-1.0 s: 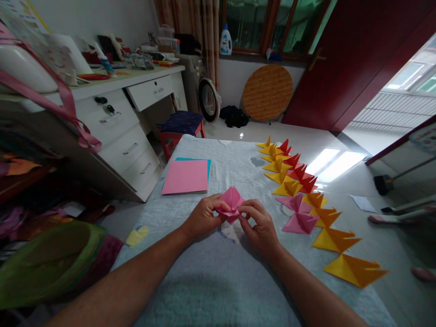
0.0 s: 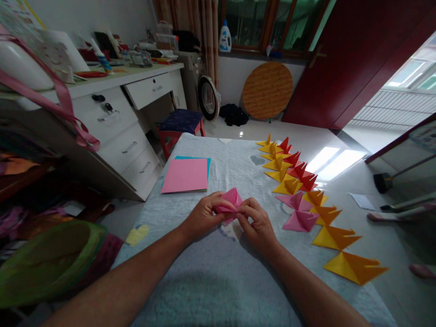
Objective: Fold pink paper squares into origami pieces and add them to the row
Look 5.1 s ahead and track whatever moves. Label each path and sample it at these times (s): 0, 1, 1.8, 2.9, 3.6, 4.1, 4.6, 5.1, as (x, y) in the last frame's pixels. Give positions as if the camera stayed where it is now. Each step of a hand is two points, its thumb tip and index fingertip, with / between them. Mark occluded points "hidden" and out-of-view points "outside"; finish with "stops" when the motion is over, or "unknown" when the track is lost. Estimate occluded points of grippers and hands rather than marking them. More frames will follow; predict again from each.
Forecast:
folded pink origami paper: (230, 203) (234, 213) (231, 205) (234, 211) (230, 202) stops
left hand: (233, 215)/(234, 212) (234, 225)/(240, 227) (235, 216)/(227, 221) (237, 223)/(235, 222) (235, 211)/(234, 212) (226, 207)/(227, 191) (228, 212)/(226, 194) (227, 210)/(226, 198)
right hand: (238, 214)/(233, 215) (237, 212)/(240, 212) (232, 215)/(234, 213) (246, 200)/(245, 207) (234, 213)/(233, 216) (240, 213)/(235, 205) (241, 213)/(238, 200) (241, 213)/(238, 201)

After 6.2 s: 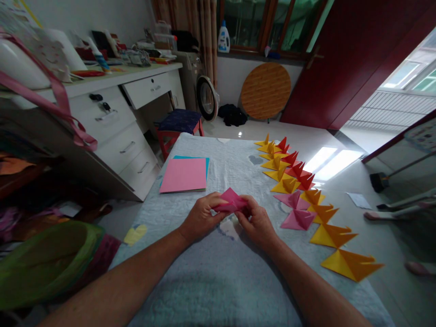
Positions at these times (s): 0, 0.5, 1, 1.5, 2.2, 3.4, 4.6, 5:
folded pink origami paper: (230, 202) (227, 201) (229, 198) (230, 199) (228, 201) (230, 204) (234, 217) (234, 216)
left hand: (231, 212)/(234, 211) (227, 211)/(231, 211) (223, 207)/(228, 206) (228, 211)/(231, 210) (229, 214)/(231, 210) (230, 215)/(234, 217) (233, 230)/(238, 232) (232, 228)/(235, 231)
right hand: (238, 214)/(235, 202) (244, 211)/(235, 205) (247, 205)/(249, 200) (245, 206)/(243, 209) (245, 210)/(235, 206) (243, 210)/(238, 210) (242, 203)/(245, 213) (239, 204)/(239, 222)

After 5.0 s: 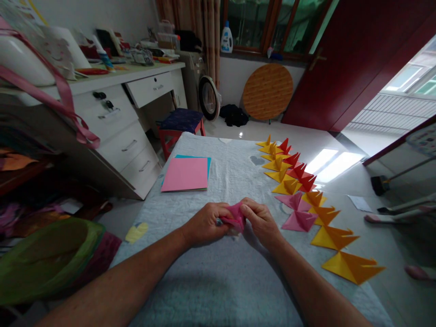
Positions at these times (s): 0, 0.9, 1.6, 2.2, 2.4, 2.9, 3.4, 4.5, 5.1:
folded pink origami paper: (235, 216) (227, 202) (229, 200) (230, 200) (231, 200) (229, 200) (226, 196) (238, 220) (240, 225)
left hand: (233, 228)/(236, 231) (232, 213)/(232, 213) (236, 211)/(231, 200) (236, 211)/(233, 213) (237, 211)/(234, 215) (236, 211)/(235, 211) (229, 205)/(228, 203) (239, 217)/(237, 218) (240, 219)/(234, 226)
right hand: (240, 205)/(241, 222) (235, 213)/(235, 215) (237, 210)/(241, 199) (235, 210)/(238, 206) (234, 210)/(234, 217) (235, 212)/(235, 217) (239, 207)/(242, 216) (237, 212)/(241, 215) (238, 212)/(240, 216)

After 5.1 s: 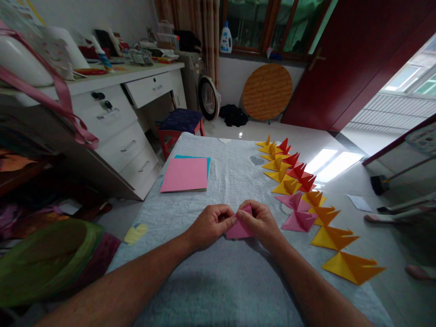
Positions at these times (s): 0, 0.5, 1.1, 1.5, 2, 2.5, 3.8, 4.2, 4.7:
folded pink origami paper: (240, 225) (240, 217) (236, 202) (236, 202) (233, 196) (233, 198) (232, 207) (232, 206) (231, 204)
left hand: (240, 219)/(234, 227) (238, 215)/(230, 220) (230, 209)/(229, 198) (234, 215)/(231, 209) (228, 208)/(229, 211) (228, 209)/(236, 210) (235, 214)/(235, 219) (236, 218)/(237, 219) (231, 215)/(231, 212)
right hand: (237, 212)/(240, 216) (256, 195)/(247, 205) (243, 205)/(247, 200) (243, 205)/(246, 200) (248, 204)/(251, 200) (250, 205)/(247, 204) (248, 206)/(242, 206) (246, 208)/(245, 211) (243, 220)/(234, 214)

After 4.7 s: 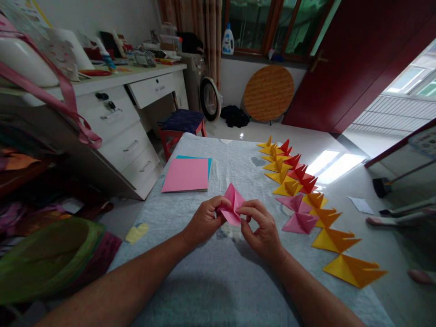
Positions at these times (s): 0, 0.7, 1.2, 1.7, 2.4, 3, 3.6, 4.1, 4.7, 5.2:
folded pink origami paper: (232, 204) (231, 204) (233, 204) (231, 203) (231, 201) (232, 201) (232, 202) (231, 206) (233, 212) (231, 216)
left hand: (232, 215)/(231, 213) (235, 214)/(234, 214) (235, 215)/(235, 215) (234, 214)/(233, 213) (236, 214)/(233, 217) (235, 214)/(231, 217) (236, 216)/(229, 219) (239, 219)/(236, 215) (241, 224)/(238, 225) (241, 226)/(237, 228)

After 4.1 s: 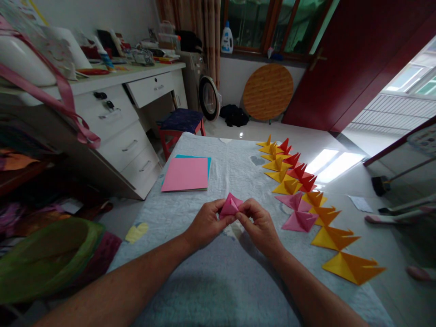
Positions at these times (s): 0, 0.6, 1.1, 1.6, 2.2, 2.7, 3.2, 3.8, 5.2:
folded pink origami paper: (231, 205) (233, 211) (231, 215) (232, 216) (237, 226) (238, 216) (239, 221) (231, 202) (233, 202)
left hand: (238, 218)/(235, 214) (241, 222)/(237, 224) (241, 225)/(237, 227) (241, 225)/(240, 229) (241, 233)/(237, 235) (241, 219)/(237, 224) (243, 230)/(239, 229) (236, 210)/(234, 201) (233, 212)/(228, 196)
right hand: (238, 213)/(239, 215) (241, 214)/(242, 215) (239, 215)/(239, 218) (236, 217)/(238, 220) (238, 214)/(243, 221) (250, 202)/(245, 208) (240, 209)/(244, 217) (244, 206)/(246, 200) (245, 211)/(240, 206)

